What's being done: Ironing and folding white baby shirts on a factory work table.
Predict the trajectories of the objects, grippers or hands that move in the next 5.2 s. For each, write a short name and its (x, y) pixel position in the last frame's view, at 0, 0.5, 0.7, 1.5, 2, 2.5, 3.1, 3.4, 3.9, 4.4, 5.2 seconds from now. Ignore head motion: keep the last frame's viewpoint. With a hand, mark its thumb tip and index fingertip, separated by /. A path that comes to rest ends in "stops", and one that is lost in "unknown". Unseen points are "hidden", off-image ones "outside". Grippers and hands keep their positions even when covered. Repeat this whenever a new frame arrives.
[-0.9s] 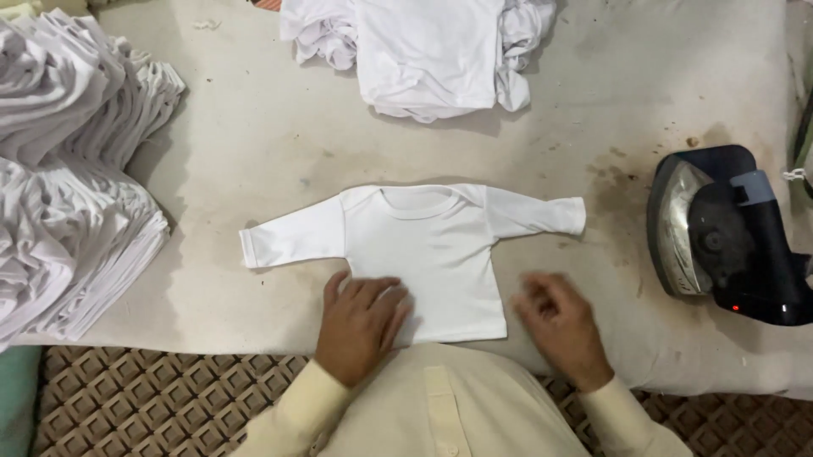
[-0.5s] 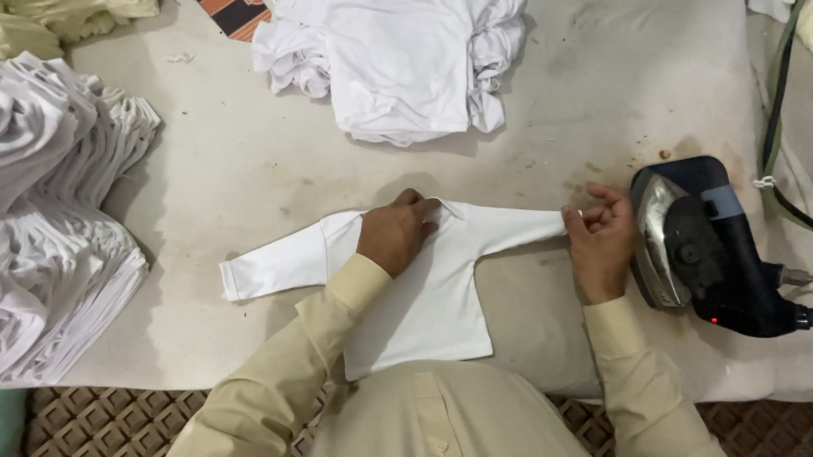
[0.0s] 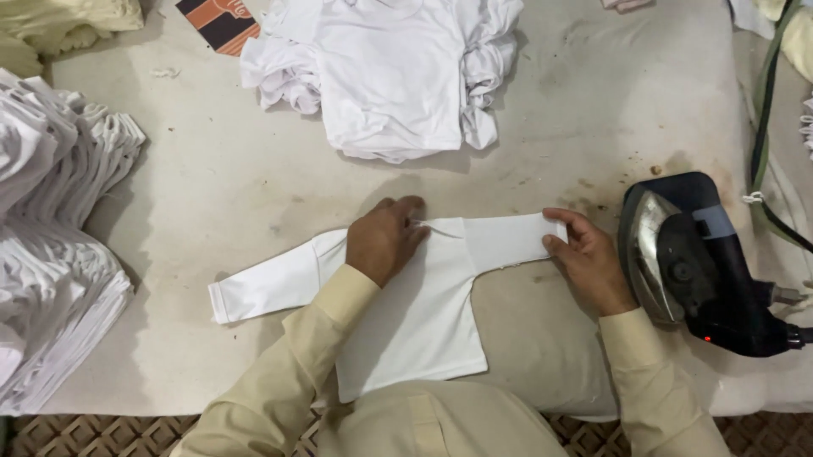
black and steel steam iron: (692, 273) (692, 273) (692, 273) (692, 273) (692, 273) (681, 270) (514, 257) (453, 257) (423, 259) (335, 266) (356, 355)
left hand: (419, 232)/(412, 214) (446, 249)/(450, 220) (474, 273)/(452, 222) (472, 279)/(455, 226) (470, 276)/(453, 224) (470, 276)/(452, 223) (480, 363)/(473, 347) (478, 376)/(477, 372) (207, 322)/(185, 315) (214, 313)/(202, 286) (208, 318)/(169, 311)
right hand: (549, 241)/(550, 212) (545, 241)/(545, 217) (524, 252)/(531, 223) (551, 353)/(594, 321) (470, 370)/(469, 356) (685, 231)/(707, 229) (497, 249)/(512, 225) (419, 221)/(448, 213) (399, 243)/(415, 217) (307, 286)/(311, 256) (320, 355)/(338, 319)

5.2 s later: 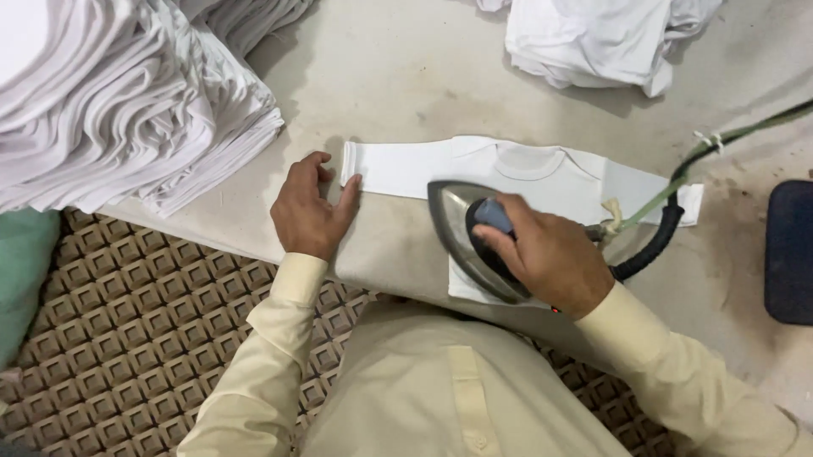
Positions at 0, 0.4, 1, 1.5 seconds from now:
black and steel steam iron: (502, 244) (489, 171) (593, 253) (701, 217)
left hand: (356, 175)/(324, 157) (353, 178)/(330, 157) (357, 179)/(335, 159) (534, 284)/(521, 216)
right hand: (482, 228)/(496, 205) (467, 119)/(497, 124) (595, 219)/(626, 207) (733, 160)/(762, 167)

